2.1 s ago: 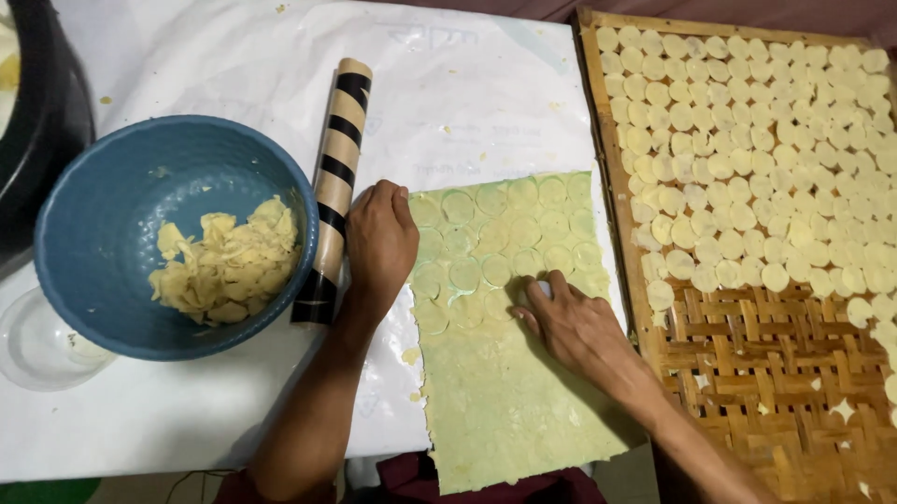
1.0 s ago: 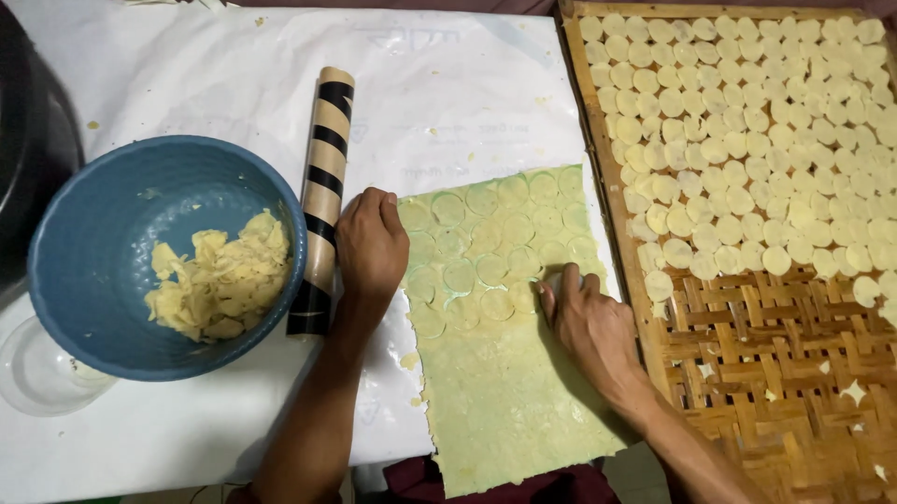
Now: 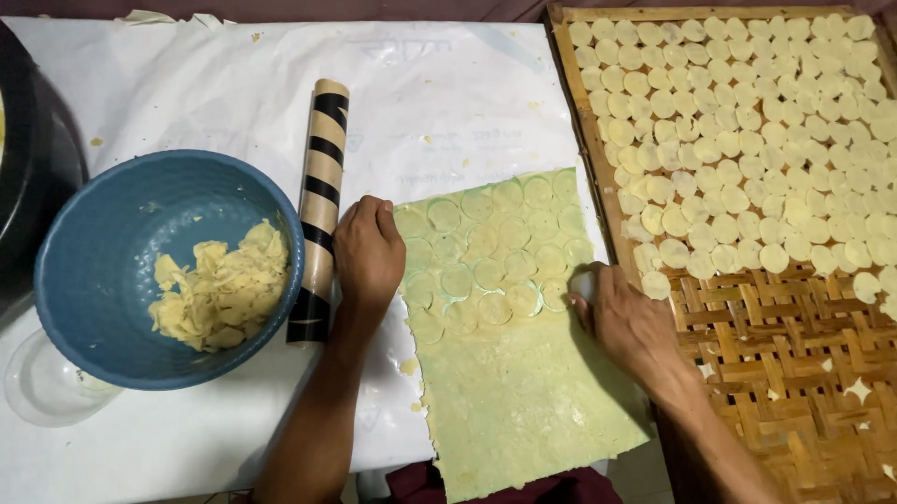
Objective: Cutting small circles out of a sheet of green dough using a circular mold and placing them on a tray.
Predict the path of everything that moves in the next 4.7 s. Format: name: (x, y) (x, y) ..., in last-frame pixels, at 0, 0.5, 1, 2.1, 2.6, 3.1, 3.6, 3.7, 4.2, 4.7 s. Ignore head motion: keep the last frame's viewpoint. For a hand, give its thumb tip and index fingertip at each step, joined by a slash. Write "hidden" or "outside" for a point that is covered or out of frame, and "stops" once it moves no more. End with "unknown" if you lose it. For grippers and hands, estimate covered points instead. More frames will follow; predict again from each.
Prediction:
small translucent circular mold: (583, 286) (580, 279) (634, 281) (428, 348) (472, 334) (467, 338) (463, 340) (467, 337) (495, 334) (500, 330)
right hand: (576, 303)/(594, 286) (569, 281)/(589, 285) (628, 289)/(641, 274) (409, 374)/(426, 345) (469, 353)/(481, 323) (446, 352)/(479, 333) (443, 367)/(454, 338) (458, 350)/(464, 327) (478, 350)/(499, 323) (475, 351)/(497, 323)

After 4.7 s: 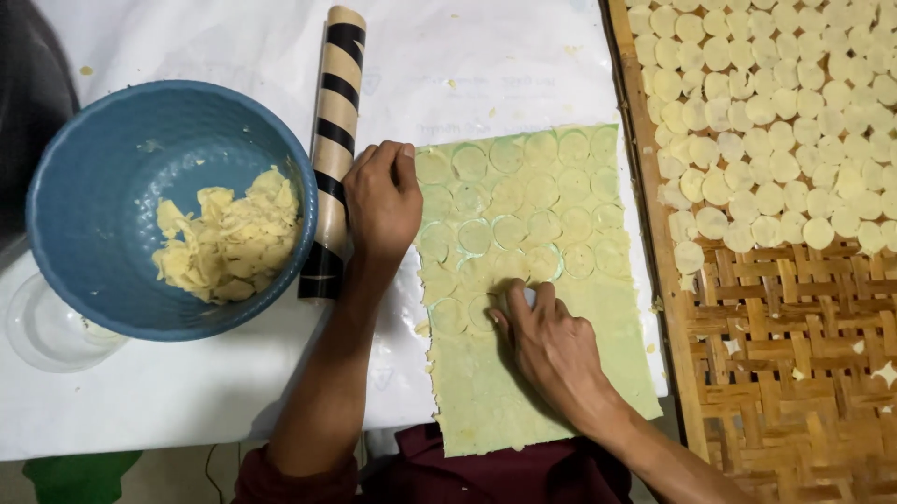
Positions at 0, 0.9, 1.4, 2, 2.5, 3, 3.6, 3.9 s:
small translucent circular mold: (521, 298) (556, 296) (556, 296) (583, 301) (593, 293) (627, 286) stops
right hand: (495, 318)/(519, 291) (529, 308)/(560, 293) (527, 315)/(543, 294) (576, 319)/(592, 296) (566, 303)/(582, 298) (626, 295)/(638, 288) (613, 295)/(639, 300) (609, 294)/(631, 296)

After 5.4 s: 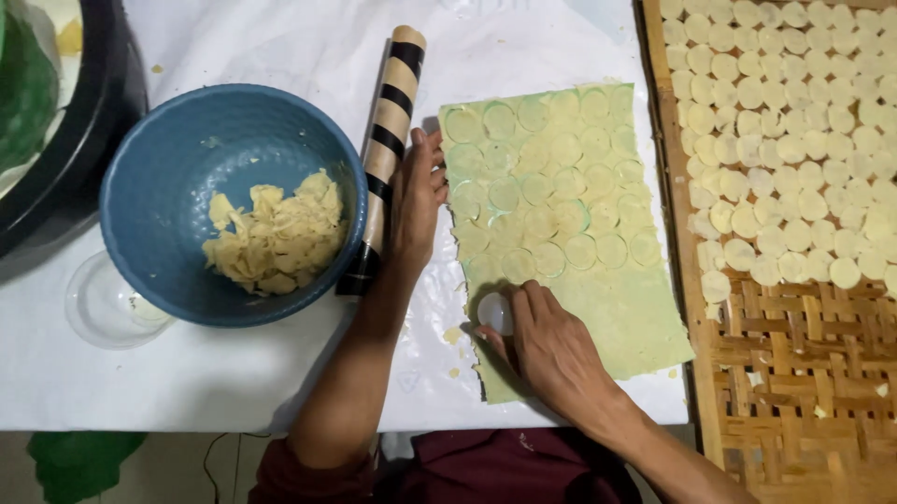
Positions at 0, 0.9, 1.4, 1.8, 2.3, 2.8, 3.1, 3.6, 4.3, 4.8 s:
small translucent circular mold: (495, 312) (480, 302) (517, 297) (518, 295) (556, 277) (561, 282) (555, 280) (558, 283) (617, 277) (584, 286)
left hand: (411, 139)/(438, 131) (408, 135)/(433, 132) (410, 137)/(433, 131) (414, 139)/(437, 133) (413, 133)/(435, 128) (460, 142)/(447, 116) (564, 373)/(553, 311) (614, 438)/(586, 379) (519, 203)/(505, 168) (491, 147)/(441, 124)
right hand: (482, 328)/(509, 307) (468, 310)/(484, 288) (509, 312)/(524, 283) (497, 315)/(511, 289) (550, 291)/(565, 266) (535, 295)/(562, 276) (531, 295)/(549, 279) (539, 299)/(553, 282) (614, 291)/(628, 268) (578, 303)/(596, 283)

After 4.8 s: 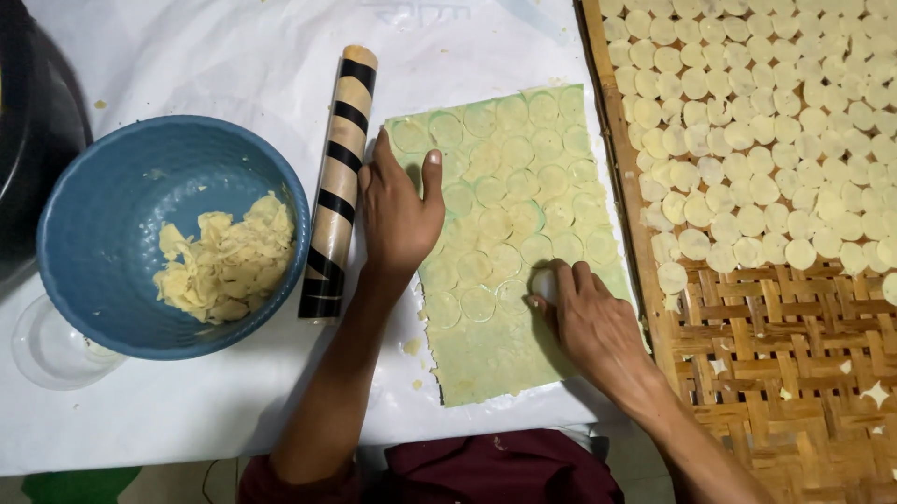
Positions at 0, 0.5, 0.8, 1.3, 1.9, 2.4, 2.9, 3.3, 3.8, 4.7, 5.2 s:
small translucent circular mold: (545, 284) (546, 283) (547, 279) (603, 293) (580, 277) (577, 278) (619, 281) (614, 281) (614, 274) (454, 333) (452, 331)
left hand: (433, 154)/(383, 133) (400, 150)/(383, 132) (386, 153)/(393, 134) (390, 148)/(388, 117) (391, 153)/(387, 123) (390, 144)/(386, 113) (394, 145)/(390, 115) (399, 146)/(394, 117) stops
right hand: (539, 302)/(557, 280) (523, 304)/(540, 282) (526, 292)/(550, 279) (601, 317)/(614, 288) (566, 280)/(591, 275) (568, 288)/(580, 270) (615, 300)/(637, 277) (593, 288)/(627, 284) (591, 284)/(624, 276) (427, 345)/(458, 317) (428, 343)/(452, 317)

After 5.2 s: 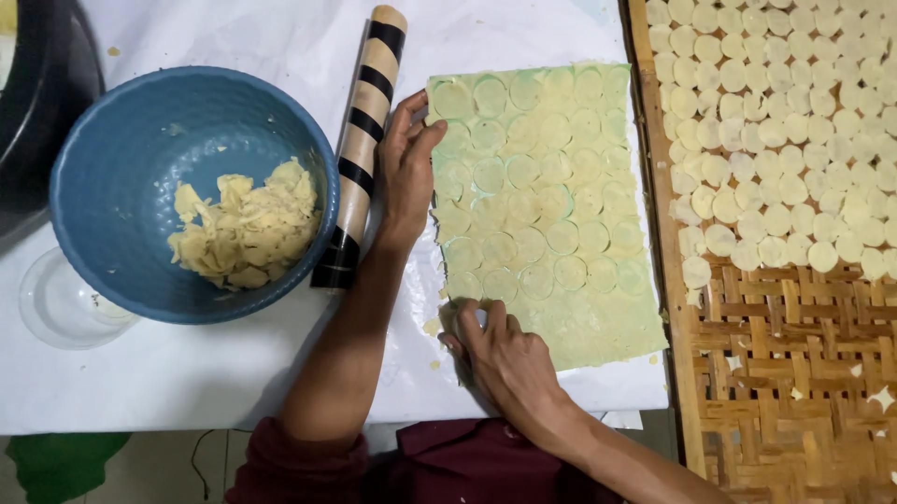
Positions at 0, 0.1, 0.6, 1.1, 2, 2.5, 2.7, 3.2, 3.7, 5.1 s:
small translucent circular mold: (474, 319) (475, 317) (513, 320) (509, 316) (544, 316) (549, 312) (550, 308) (579, 303) (572, 307) (603, 395)
left hand: (440, 124)/(433, 96) (442, 123)/(435, 97) (447, 119)/(441, 95) (449, 123)/(442, 96) (444, 124)/(438, 96) (444, 122)/(436, 98) (444, 121)/(437, 94) (441, 122)/(435, 100) (443, 126)/(438, 102) (430, 131)/(436, 118)
right hand: (449, 330)/(475, 305) (446, 338)/(471, 305) (509, 335)/(519, 302) (488, 335)/(503, 309) (544, 331)/(556, 313) (528, 333)/(544, 309) (527, 321)/(553, 303) (580, 313)/(586, 297) (555, 319)/(578, 294) (598, 406)/(611, 373)

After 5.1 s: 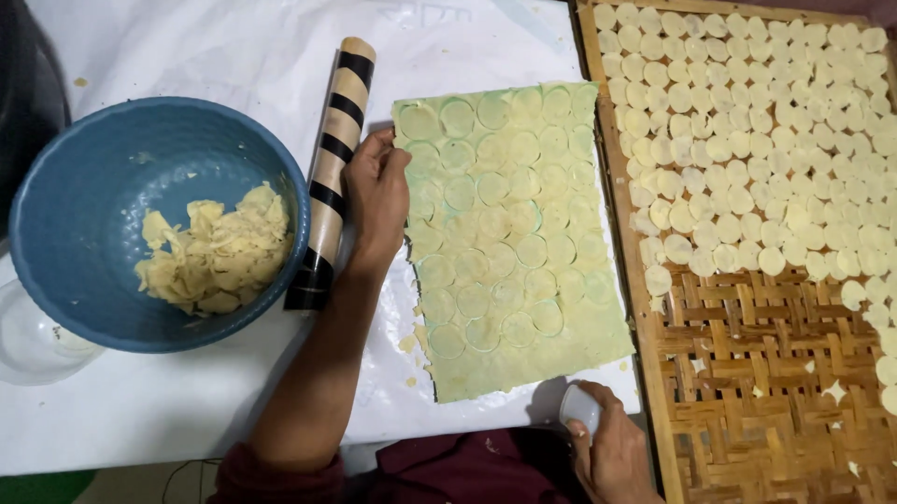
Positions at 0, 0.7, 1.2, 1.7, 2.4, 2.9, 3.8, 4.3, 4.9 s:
small translucent circular mold: (580, 407) (572, 324) (556, 275) (562, 270) (589, 273) (597, 267) (587, 300) (581, 301) (553, 299)
green dough sheet on board: (506, 238) (480, 201) (479, 200) (475, 199) stops
left hand: (403, 156)/(408, 144) (405, 139)/(365, 102) (419, 145)/(375, 116) (410, 149)/(375, 119) (413, 146)/(374, 114) (405, 150)/(373, 116) (407, 149)/(376, 114) (410, 146)/(375, 113) (408, 144)/(368, 113)
right hand: (575, 418)/(586, 385) (574, 326)/(580, 311) (544, 290)/(566, 266) (534, 279)/(565, 265) (584, 294)/(599, 270) (580, 273)/(604, 268) (565, 308)/(594, 294) (571, 316)/(584, 293) (534, 312)/(554, 288)

